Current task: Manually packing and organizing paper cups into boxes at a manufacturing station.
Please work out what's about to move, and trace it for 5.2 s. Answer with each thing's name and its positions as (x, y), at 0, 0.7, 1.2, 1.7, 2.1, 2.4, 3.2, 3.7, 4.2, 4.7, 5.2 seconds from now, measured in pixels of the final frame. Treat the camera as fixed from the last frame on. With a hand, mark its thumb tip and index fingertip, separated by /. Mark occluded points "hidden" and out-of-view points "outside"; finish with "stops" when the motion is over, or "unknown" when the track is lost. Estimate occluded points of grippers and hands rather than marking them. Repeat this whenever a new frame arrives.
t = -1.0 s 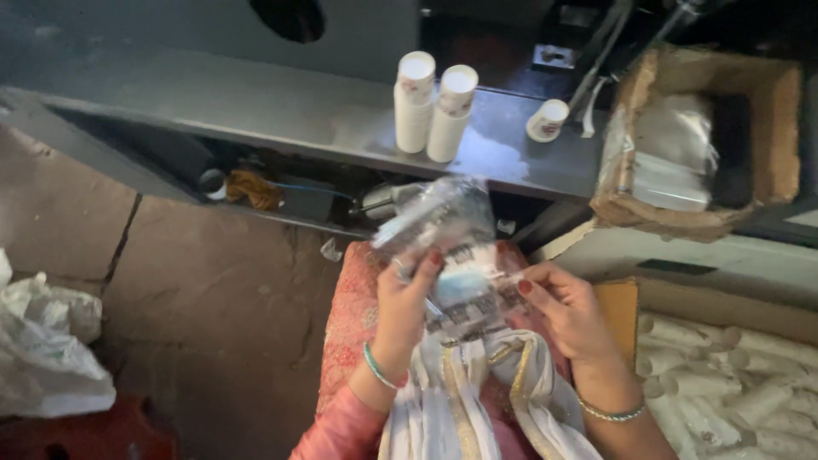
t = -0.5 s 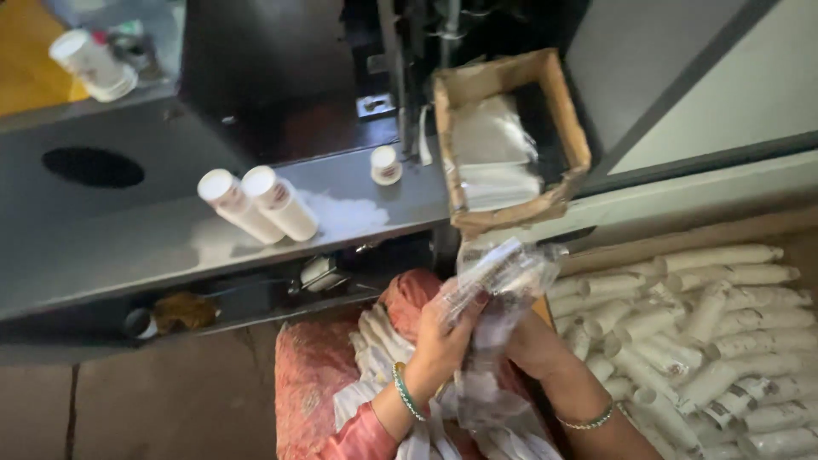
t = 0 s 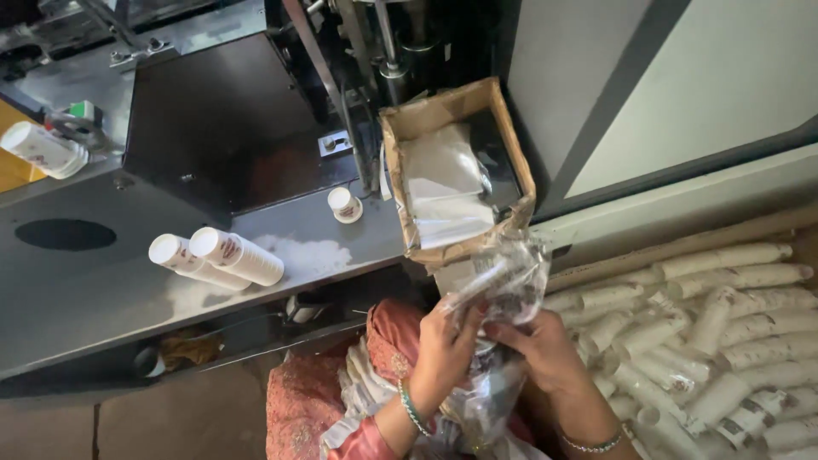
printed clear plastic bag: (498, 326) (515, 337) (522, 314) (489, 226) hidden hidden hidden hidden hidden hidden hidden
small open cardboard box of plastic sleeves: (456, 172) (456, 172) (470, 160) (480, 129) (469, 152) (465, 167) (415, 210) stops
clear plastic sleeve: hidden hidden hidden hidden hidden hidden (484, 157) (438, 301) (503, 314) (362, 310) (319, 222)
left hand: (481, 308)/(482, 291) (497, 302)/(516, 316) (476, 246)/(480, 238) (489, 184)/(485, 167) (478, 227)/(484, 218) (493, 247)/(491, 240) (378, 321)/(375, 319) (396, 283)/(405, 280) (376, 296)/(381, 279) (347, 321)/(340, 329) (287, 221)/(291, 221)
right hand: (495, 328)/(491, 312) (541, 348)/(529, 314) (549, 328)/(538, 314) (513, 201)/(522, 202) (548, 219)/(536, 215) (606, 247)/(590, 242) (476, 181)/(471, 174) (467, 303)/(454, 296) (424, 292)/(424, 278) (352, 274)/(358, 277) (318, 182)/(315, 181)

